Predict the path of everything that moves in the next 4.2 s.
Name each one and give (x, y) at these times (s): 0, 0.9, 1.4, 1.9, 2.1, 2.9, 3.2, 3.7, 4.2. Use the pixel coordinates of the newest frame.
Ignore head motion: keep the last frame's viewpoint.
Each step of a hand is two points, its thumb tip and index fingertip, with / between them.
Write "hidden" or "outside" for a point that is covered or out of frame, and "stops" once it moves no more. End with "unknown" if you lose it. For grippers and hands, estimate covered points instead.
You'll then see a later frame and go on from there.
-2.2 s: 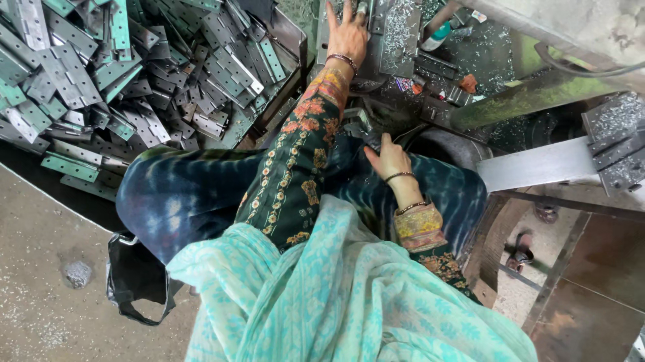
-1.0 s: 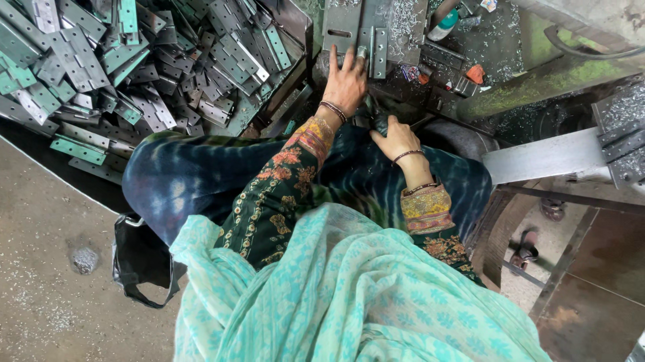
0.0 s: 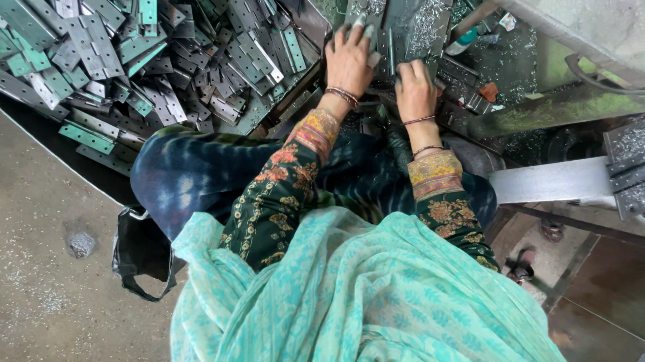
bent metal lever with wrapped grip: (399, 146) (382, 145) (382, 150) (388, 146) (380, 153) (384, 147) (389, 133) stops
steel butt hinge: (389, 50) (397, 39) (401, 31) (401, 31) (400, 29) (399, 22) (393, 8) stops
left hand: (375, 56)/(368, 26) (387, 65)/(387, 58) (388, 50)/(392, 39) (387, 42)/(390, 37) (386, 43)/(388, 42) (389, 40)/(391, 33) (305, 53)/(293, 36) (263, 66)/(246, 43) (250, 48)/(221, 32)
right hand: (399, 82)/(401, 69) (372, 154)/(392, 133) (372, 154)/(394, 132) (381, 157)/(400, 137) (369, 160)/(388, 141) (375, 153)/(395, 133) (382, 144)/(401, 121) stops

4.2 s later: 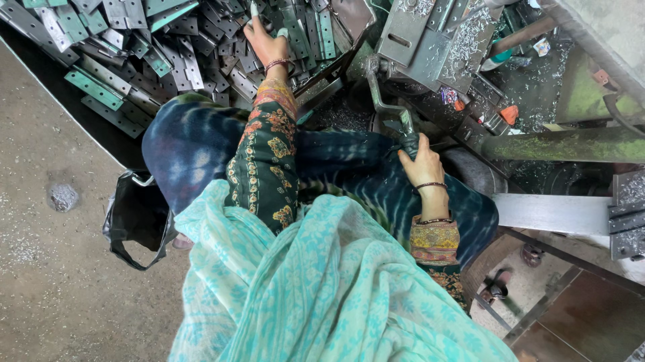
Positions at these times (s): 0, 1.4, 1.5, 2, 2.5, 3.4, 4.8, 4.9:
bent metal lever with wrapped grip: (410, 144) (409, 145) (403, 150) (403, 150) (400, 155) (403, 150) (397, 153) (395, 153)
steel butt hinge: (269, 20) (437, 36) (438, 34) (433, 46) (438, 44) (439, 39) (447, 21) (443, 22)
left hand: (283, 31)/(256, 9) (426, 71)/(426, 63) (425, 71)/(429, 60) (409, 73)/(418, 59) (424, 55)/(431, 40) (421, 48)/(424, 43) (426, 37)/(430, 32) (427, 35)/(431, 28)
right hand: (401, 152)/(420, 132) (398, 156)/(421, 138) (391, 158)/(414, 142) (392, 157)/(415, 140) (390, 160)/(414, 143) (391, 158)/(414, 142) (386, 156)/(408, 143) (386, 156)/(407, 142)

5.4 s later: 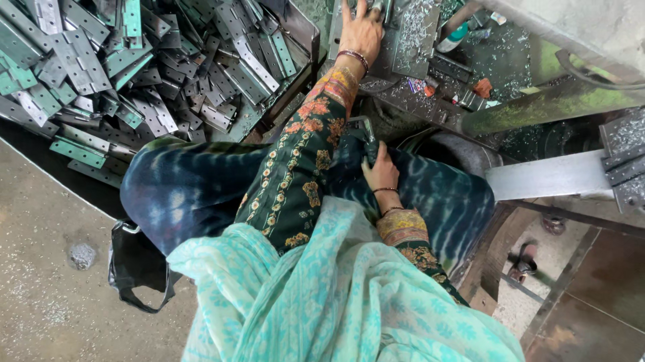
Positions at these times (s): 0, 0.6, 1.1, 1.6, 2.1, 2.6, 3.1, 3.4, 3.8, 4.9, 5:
bent metal lever with wrapped grip: (371, 151) (376, 141) (379, 142) (384, 151) (378, 153) (372, 154) (376, 154) (381, 151) (377, 158) (379, 151) (378, 150)
steel butt hinge: (388, 12) (371, 33) (372, 60) (389, 76) (375, 58) (374, 46) (378, 33) (380, 27) (380, 24) hidden hidden
left hand: (375, 29)/(377, 21) (365, 65)/(362, 50) (357, 82)/(363, 66) (361, 68)/(361, 67) (368, 88)/(364, 68) (365, 73)/(362, 63) (359, 64)/(364, 54) (359, 56)/(363, 45) (359, 50)/(367, 36) (261, 100)/(242, 80) (253, 102)/(234, 88)
right hand: (365, 159)/(384, 137) (366, 151)/(385, 132) (369, 150)/(386, 131) (413, 80)/(424, 71) (379, 97)/(381, 84) (360, 168)/(381, 146) (363, 164)/(383, 145) (369, 165)/(388, 147) (364, 170)/(384, 152) (371, 161)/(390, 141) (370, 161)/(389, 141)

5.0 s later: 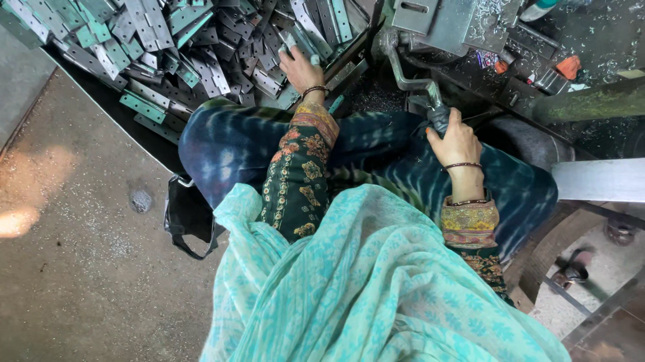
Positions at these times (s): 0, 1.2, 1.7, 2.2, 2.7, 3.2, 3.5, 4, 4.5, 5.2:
bent metal lever with wrapped grip: (439, 119) (442, 116) (440, 118) (441, 114) (446, 114) (456, 127) (464, 137) (464, 137) (464, 137) (438, 118)
steel butt hinge: hidden hidden hidden hidden (262, 21) (419, 104) (422, 105) (461, 13) (454, 12) outside
left hand: (312, 64)/(295, 49) (301, 70)/(292, 45) (334, 57)/(319, 39) (316, 66)/(312, 42) (262, 34)/(237, 14) (403, 89)/(402, 54) (407, 94)/(399, 63) (393, 71)/(386, 51) (436, 46)/(439, 28) (444, 32)/(440, 27)
right hand: (427, 131)/(451, 111) (431, 128)/(456, 105) (431, 127)/(456, 104) (432, 124)/(458, 102) (433, 125)/(457, 105) (431, 105)/(434, 92) (436, 104)/(436, 94) (460, 43)/(460, 23) (443, 88)/(461, 59) (420, 133)/(447, 111)

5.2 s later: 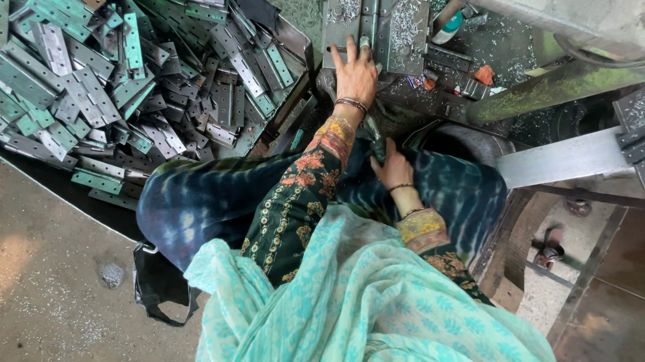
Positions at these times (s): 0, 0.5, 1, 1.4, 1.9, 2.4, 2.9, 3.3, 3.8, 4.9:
bent metal lever with wrapped grip: (379, 149) (385, 144) (387, 142) (380, 150) (378, 150) (381, 146) (383, 141) (375, 150) (393, 145) (398, 140)
steel butt hinge: (373, 36) (380, 30) (379, 31) (378, 30) (380, 29) (380, 19) (379, 17) (380, 15) (368, 48) (302, 87)
left hand: (372, 70)/(368, 66) (367, 61)/(373, 45) (374, 58)/(369, 50) (371, 58)/(367, 50) (373, 60)/(370, 48) (371, 41)/(369, 32) (366, 36)/(368, 26) (368, 34)/(369, 26) (362, 76)/(358, 63) (284, 98)/(278, 89)
right hand: (372, 159)/(391, 136) (379, 156)/(396, 136) (380, 152)/(399, 129) (372, 157)/(389, 138) (371, 154)/(389, 136) (375, 154)/(392, 136) (377, 155)/(393, 137) (368, 159)/(385, 142) (378, 165)/(392, 126) (395, 129)/(383, 107)

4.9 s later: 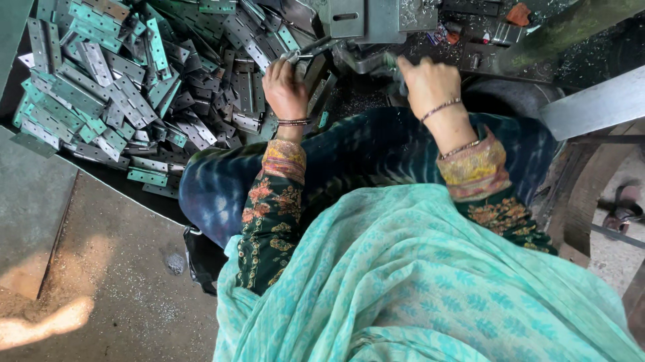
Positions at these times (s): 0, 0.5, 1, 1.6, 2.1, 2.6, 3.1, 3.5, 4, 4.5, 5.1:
bent metal lever with wrapped grip: (405, 80) (405, 112) (404, 80) (405, 94) (399, 81) (404, 81) (406, 67) (409, 54) (412, 67) (431, 47) (431, 47)
steel butt hinge: (313, 50) (295, 62) (298, 67) (306, 67) (354, 76) (356, 78) (360, 75) (361, 71) (340, 70) (357, 74) (474, 38)
left hand: (297, 65)/(291, 56) (282, 68)/(275, 66) (288, 72)/(281, 69) (290, 73)/(284, 68) (334, 74)/(337, 63) (339, 73)/(341, 64) (343, 68)/(345, 61) (342, 64)/(343, 49) (317, 70)/(316, 61) (327, 73)/(323, 53) (393, 68)/(393, 49)
right hand: (416, 79)/(400, 57) (417, 132)/(407, 99) (421, 76)/(404, 56) (420, 108)/(405, 76) (417, 95)/(401, 61) (422, 97)/(405, 62) (426, 86)/(403, 51) (429, 67)/(403, 35) (418, 87)/(406, 46) (462, 63)/(462, 55) (493, 63)/(501, 32)

